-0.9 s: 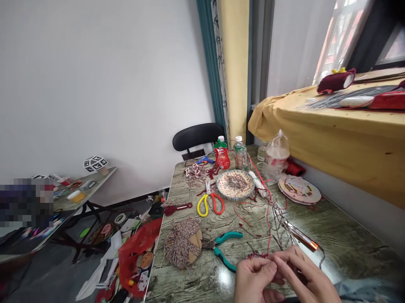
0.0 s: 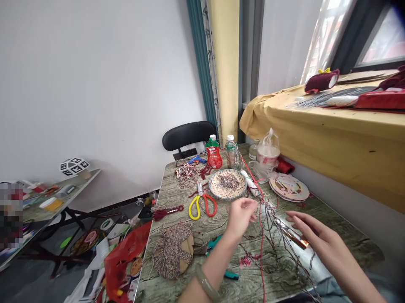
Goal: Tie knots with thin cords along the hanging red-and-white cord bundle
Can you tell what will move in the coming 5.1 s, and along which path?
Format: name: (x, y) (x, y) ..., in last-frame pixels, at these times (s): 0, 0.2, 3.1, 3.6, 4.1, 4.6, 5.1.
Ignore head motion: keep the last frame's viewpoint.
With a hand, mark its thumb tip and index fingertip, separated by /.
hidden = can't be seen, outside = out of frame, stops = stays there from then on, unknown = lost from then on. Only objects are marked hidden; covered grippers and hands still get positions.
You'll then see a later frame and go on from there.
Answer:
dark red tassel: (166, 212) (166, 212) (177, 212) (173, 210) stops
left hand: (256, 202)/(258, 203) (273, 208)/(271, 204) (181, 202)/(180, 199) (166, 198)/(165, 195) (187, 215)/(181, 204) (283, 233)/(277, 223) (289, 229)/(285, 232)
right hand: (294, 220)/(287, 215) (276, 211)/(270, 206) unknown

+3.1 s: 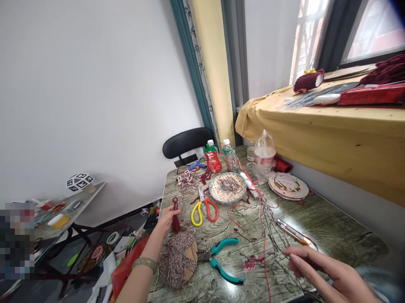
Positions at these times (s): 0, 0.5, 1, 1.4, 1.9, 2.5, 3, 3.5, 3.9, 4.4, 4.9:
bundle of long red-and-white cords: (271, 226) (271, 226) (271, 226) (275, 220) (275, 223) (278, 225) (281, 231) (276, 235) (271, 236) stops
left hand: (182, 209)/(181, 206) (168, 206)/(166, 204) (188, 221)/(182, 212) (279, 232)/(274, 223) (284, 228)/(281, 231) (289, 234)/(284, 233) (296, 251)/(291, 249) (297, 245)/(289, 246) (293, 244)/(289, 252) (289, 247)/(281, 252) (289, 248)/(282, 252)

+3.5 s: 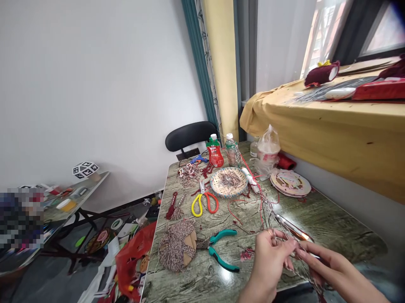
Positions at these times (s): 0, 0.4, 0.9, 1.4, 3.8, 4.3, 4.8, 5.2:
multicolored braided tassel: (179, 209) (179, 209) (179, 209) (179, 209) hidden (203, 202) (206, 200) (226, 212)
bundle of long red-and-white cords: (275, 229) (269, 230) (270, 231) (270, 230) (268, 205) (268, 207) (269, 209) (267, 211)
left hand: (295, 238)/(288, 239) (292, 237)/(287, 245) (288, 240)/(278, 245) (288, 240)/(279, 245) (184, 193)/(185, 193) (196, 191)/(199, 189) (199, 191)/(200, 188) (223, 203)/(222, 196)
right hand: (295, 252)/(292, 256) (315, 237)/(307, 242) unknown

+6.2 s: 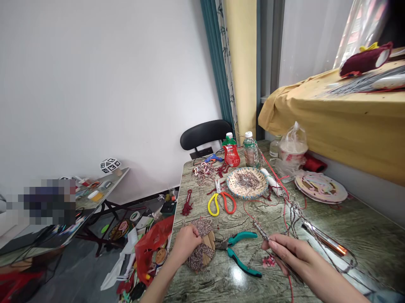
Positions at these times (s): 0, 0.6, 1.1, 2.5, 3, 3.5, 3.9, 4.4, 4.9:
multicolored braided tassel: (264, 236) (267, 237) (276, 240) (256, 241) (195, 212) (197, 209) (199, 206) stops
bundle of long red-and-white cords: (296, 217) (296, 217) (296, 217) (296, 217) (296, 217) (296, 217) (302, 217) (300, 213) (303, 213)
left hand: (196, 237)/(198, 237) (250, 223)/(262, 225) (253, 210)/(265, 219) (232, 212)/(236, 205) (202, 192)/(202, 194) (216, 191)/(218, 189) (290, 210)/(287, 209) (297, 208)/(293, 208) (294, 204)/(291, 205)
right hand: (265, 239)/(273, 259) (271, 251)/(278, 271) (282, 253)/(279, 272) (292, 264)/(273, 249) unknown

